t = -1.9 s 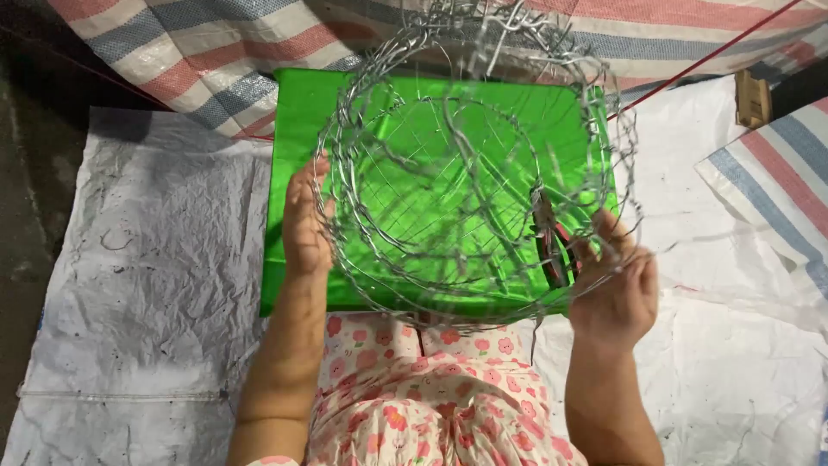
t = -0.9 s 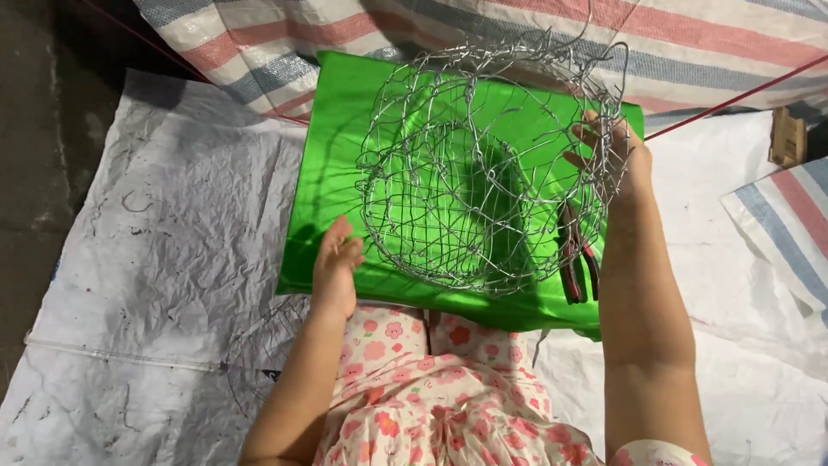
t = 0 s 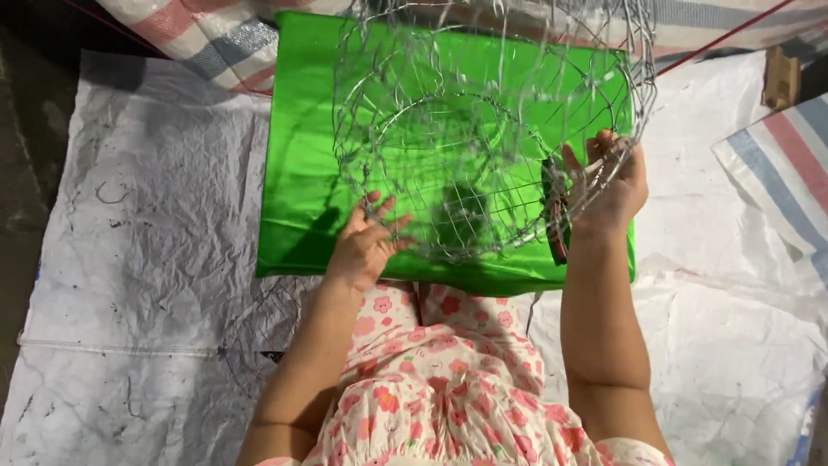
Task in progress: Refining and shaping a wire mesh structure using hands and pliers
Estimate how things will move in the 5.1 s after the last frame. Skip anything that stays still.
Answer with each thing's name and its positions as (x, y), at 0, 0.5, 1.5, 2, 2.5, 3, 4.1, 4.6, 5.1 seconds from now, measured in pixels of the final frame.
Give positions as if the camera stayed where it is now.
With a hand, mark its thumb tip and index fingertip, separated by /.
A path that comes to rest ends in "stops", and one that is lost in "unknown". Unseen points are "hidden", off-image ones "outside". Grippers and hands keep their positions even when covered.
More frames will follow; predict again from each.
silver wire mesh basket: (489, 119) (455, 131) (465, 144) (477, 151) (471, 155) (467, 159) stops
left hand: (391, 230)/(382, 194) (420, 256)/(401, 226) (429, 258)/(418, 238) (426, 253)/(422, 244) (416, 252)/(422, 251) (415, 256)/(429, 254) (423, 256)/(426, 247) (416, 252)/(423, 242) (405, 251)/(420, 240)
right hand: (632, 141)/(615, 139) (595, 93)/(585, 107) (509, 347)/(499, 353) (491, 314)/(485, 313) (472, 299)/(472, 299) (473, 303)/(478, 308) (476, 301)/(478, 305) (472, 305)/(476, 312) (467, 302)/(469, 309)

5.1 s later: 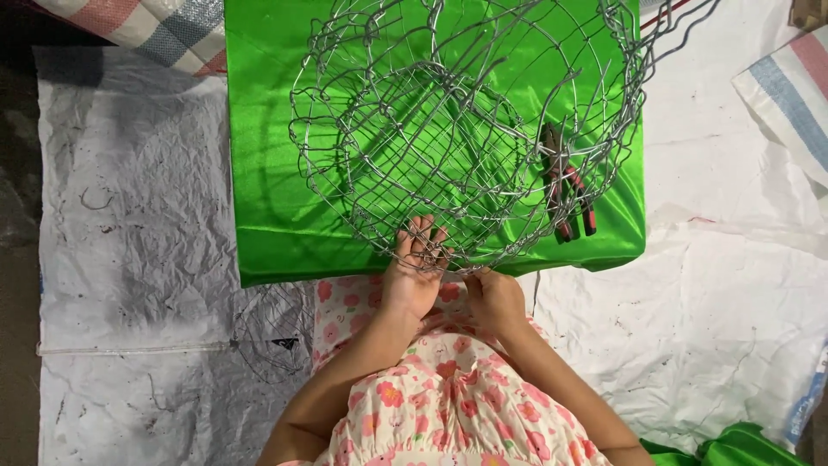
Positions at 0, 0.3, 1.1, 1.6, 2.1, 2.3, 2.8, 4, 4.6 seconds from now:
silver wire mesh basket: (461, 122) (463, 122) (459, 123) (458, 123) (462, 125) (472, 126) (481, 126) (484, 123) (487, 122)
left hand: (399, 232)/(415, 217) (399, 231)/(415, 216) (403, 234)/(419, 221) (402, 234)/(422, 223) (414, 242)/(428, 227) (420, 243)/(432, 225) (381, 245)/(374, 207) (415, 220)/(416, 200) (412, 219)/(417, 203)
right hand: (470, 279)/(472, 286) (468, 278)/(474, 286) (480, 276)/(483, 275) (471, 275)/(474, 276) (462, 276)/(468, 273) (467, 272)/(472, 270) (479, 266)/(481, 268) (487, 274)/(487, 275) (506, 283)/(508, 276)

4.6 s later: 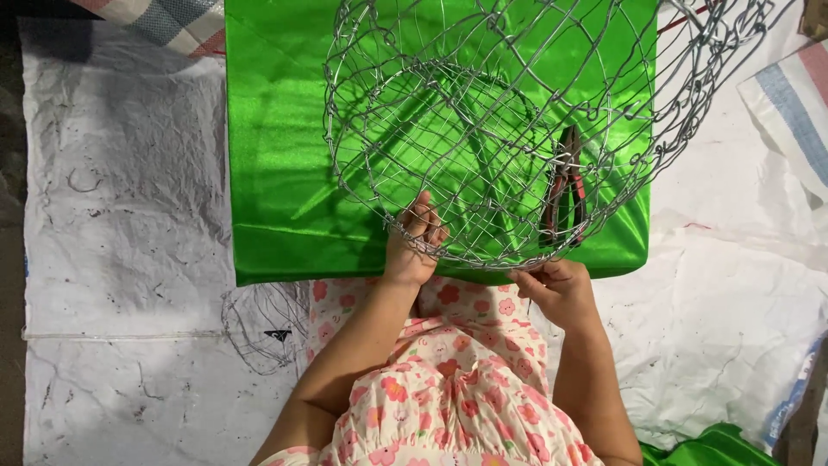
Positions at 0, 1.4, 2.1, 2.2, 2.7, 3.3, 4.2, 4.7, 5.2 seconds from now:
right hand: (515, 279)/(517, 273) (508, 275)/(508, 274) (506, 267)/(508, 270) (505, 266)/(506, 270) (497, 259)/(500, 260) (502, 258)/(504, 263) (527, 261)/(520, 265) (527, 257)/(524, 258) (512, 255)/(513, 257)

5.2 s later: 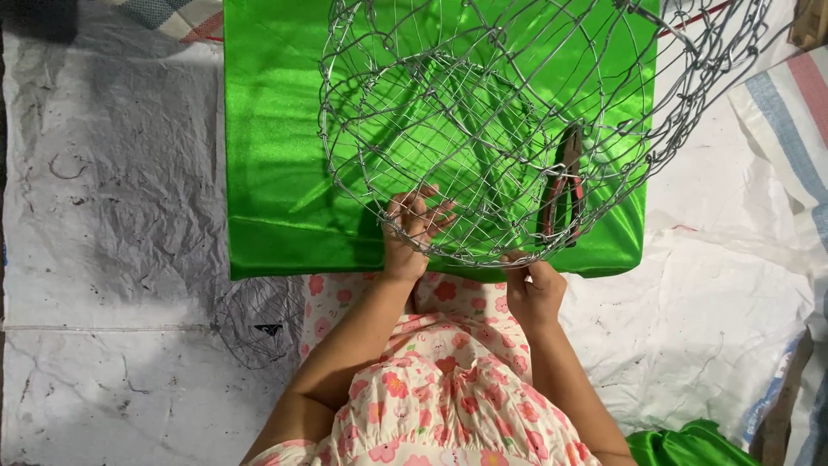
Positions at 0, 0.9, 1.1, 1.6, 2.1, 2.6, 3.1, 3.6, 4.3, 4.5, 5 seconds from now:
silver wire mesh basket: (499, 114) (497, 102) (500, 103) (529, 113) (539, 119) (534, 119) (493, 112) stops
left hand: (419, 202)/(418, 201) (427, 212)/(418, 200) (419, 203)/(411, 195) (412, 206)/(412, 200) (410, 211)/(408, 204) (403, 206)/(399, 200) (404, 203)/(402, 202) (403, 198)/(402, 201) (398, 195)/(400, 196) (398, 197)/(401, 198) (407, 207)/(412, 197)
right hand: (507, 256)/(509, 258) (582, 124)/(705, 42) (625, 123)/(719, 57) (650, 176)/(738, 133) (654, 192)/(736, 154) (647, 209)/(735, 170) (558, 273)/(563, 273) (495, 278)/(497, 281) (490, 269)/(488, 279) (486, 266)/(483, 276) (482, 270)/(480, 271)

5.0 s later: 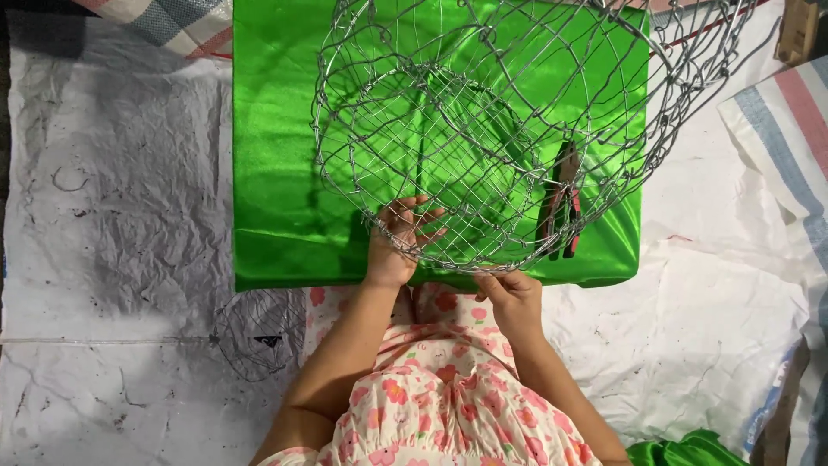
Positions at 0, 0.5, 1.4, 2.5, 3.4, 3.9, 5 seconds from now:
silver wire mesh basket: (492, 119) (498, 123) (504, 125) (493, 126) (485, 121) (485, 120) (534, 123)
right hand: (481, 274)/(479, 276) (492, 275)/(491, 277) (505, 275)/(507, 279) (493, 278)/(500, 285) (491, 265)/(489, 272) (581, 265)/(586, 259) (652, 196)/(682, 157)

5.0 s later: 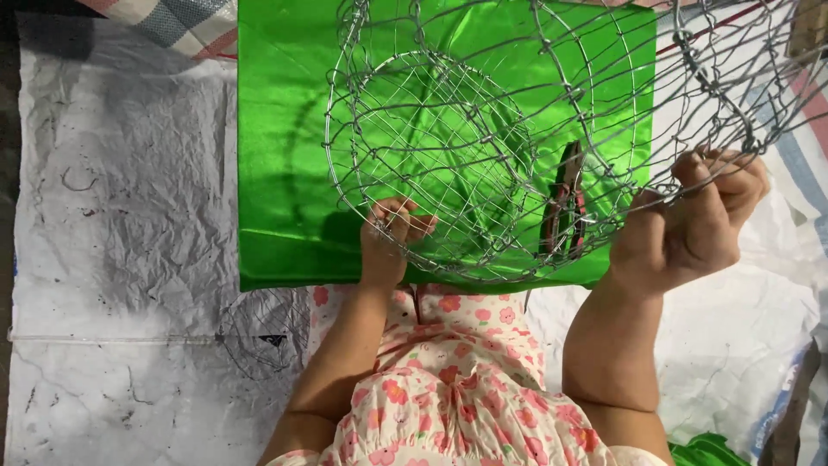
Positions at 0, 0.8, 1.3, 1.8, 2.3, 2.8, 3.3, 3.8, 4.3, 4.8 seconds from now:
silver wire mesh basket: (533, 124) (486, 130) (485, 130) (487, 133) (489, 134) (491, 130) (497, 136) (492, 139) (500, 136) (502, 140)
left hand: (402, 215)/(403, 210) (409, 215)/(408, 215) (405, 214)/(406, 215) (408, 217)/(407, 219) (404, 217)/(404, 219) (393, 220)/(397, 221) (396, 222)/(394, 211) (405, 229)/(399, 224) (347, 254)/(403, 213) (415, 267)/(421, 230)
right hand: (651, 199)/(681, 161) (508, 287)/(522, 277) (521, 271)/(523, 276) (514, 265)/(506, 273) (508, 264)/(499, 264) (496, 263)/(491, 264) (484, 269)/(489, 271) (492, 274)/(500, 270) (504, 276)/(526, 271) (499, 269)/(519, 273)

